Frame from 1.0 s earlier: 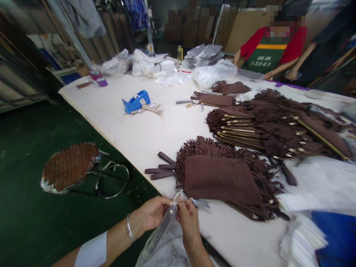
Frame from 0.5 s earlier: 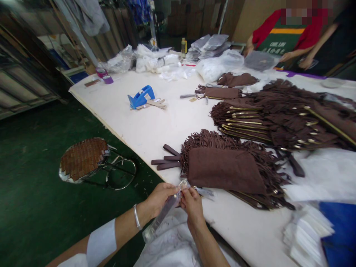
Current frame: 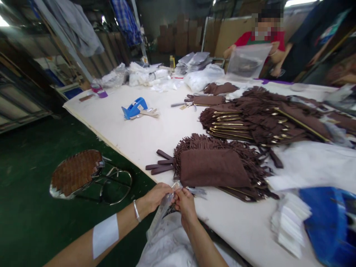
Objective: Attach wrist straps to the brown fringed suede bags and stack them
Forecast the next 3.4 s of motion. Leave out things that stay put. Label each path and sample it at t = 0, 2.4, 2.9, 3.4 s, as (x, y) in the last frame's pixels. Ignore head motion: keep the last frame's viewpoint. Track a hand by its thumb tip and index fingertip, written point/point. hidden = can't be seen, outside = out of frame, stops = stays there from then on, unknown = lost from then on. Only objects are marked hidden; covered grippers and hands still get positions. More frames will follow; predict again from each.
brown fringed suede bag: hidden (226, 156) (217, 155) (222, 155)
left hand: (174, 192)/(176, 197) (188, 177)/(187, 179) unknown

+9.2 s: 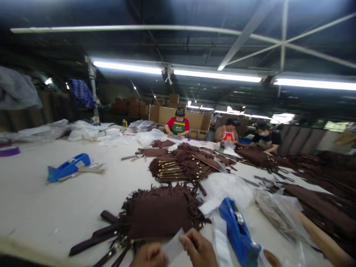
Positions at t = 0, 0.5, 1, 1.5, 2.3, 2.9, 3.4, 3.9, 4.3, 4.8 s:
small clear plastic sleeve: (174, 247) outside outside outside outside outside (123, 260) (124, 257) (127, 250) (129, 250)
left hand: (165, 254)/(161, 264) outside outside outside outside (120, 261)/(124, 265) (121, 250)/(126, 252) (124, 244)/(129, 244) (128, 241)/(127, 243) (131, 235)/(129, 239)
right hand: (180, 236)/(183, 248) outside (123, 254)/(125, 260) (116, 246)/(118, 262) (120, 248)/(127, 262) (128, 253)/(129, 266) (134, 241)/(133, 256) (136, 235)/(135, 250) (136, 235)/(134, 249) (136, 236)/(135, 241)

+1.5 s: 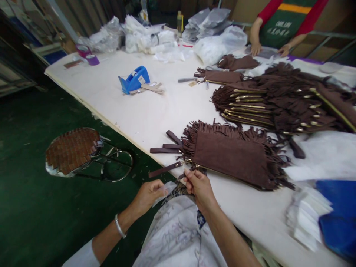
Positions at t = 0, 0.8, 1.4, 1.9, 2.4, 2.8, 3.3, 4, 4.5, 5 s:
small clear plastic sleeve: (168, 188) (183, 186) (188, 187) (192, 180) (193, 178) (195, 175) (197, 176) (196, 177) (194, 180) (194, 180)
left hand: (169, 190)/(165, 194) (185, 184)/(185, 186) (190, 181)/(192, 183) (190, 173)/(192, 173) (192, 170)/(195, 170) (196, 169)/(194, 169) (198, 165)/(196, 166) (194, 169)/(195, 172) stops
right hand: (186, 169)/(188, 179) (190, 172)/(195, 183) (196, 178)/(196, 186) (202, 172)/(200, 181) (204, 168)/(201, 177) (204, 168)/(201, 176) (204, 169)/(201, 170) (201, 176)/(195, 174) (197, 176)/(198, 178) (199, 174)/(198, 179)

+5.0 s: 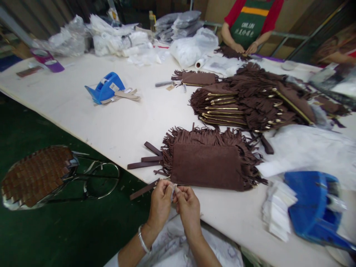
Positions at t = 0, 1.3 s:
left hand: (172, 185)/(172, 187) (171, 196)/(178, 191)

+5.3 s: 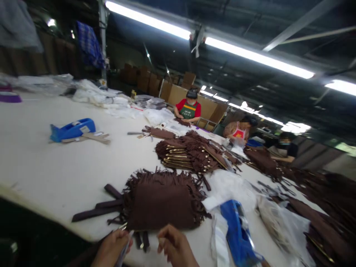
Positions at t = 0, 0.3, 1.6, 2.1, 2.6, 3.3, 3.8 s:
small clear plastic sleeve: (123, 254) (119, 257) hidden hidden (126, 257) (125, 260) (128, 260)
right hand: (163, 238)/(163, 239) (142, 235)/(139, 236) (141, 219)/(135, 222) (148, 209)/(146, 209) (141, 234)/(140, 229) (141, 237)/(138, 235) (143, 241)/(139, 241)

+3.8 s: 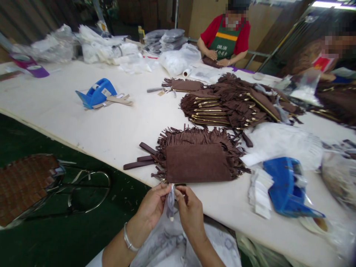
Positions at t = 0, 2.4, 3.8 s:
left hand: (173, 187)/(172, 188) (168, 184)/(167, 186) (168, 194)/(168, 197)
right hand: (181, 192)/(177, 191) (173, 195)/(168, 193) (177, 201)/(170, 198)

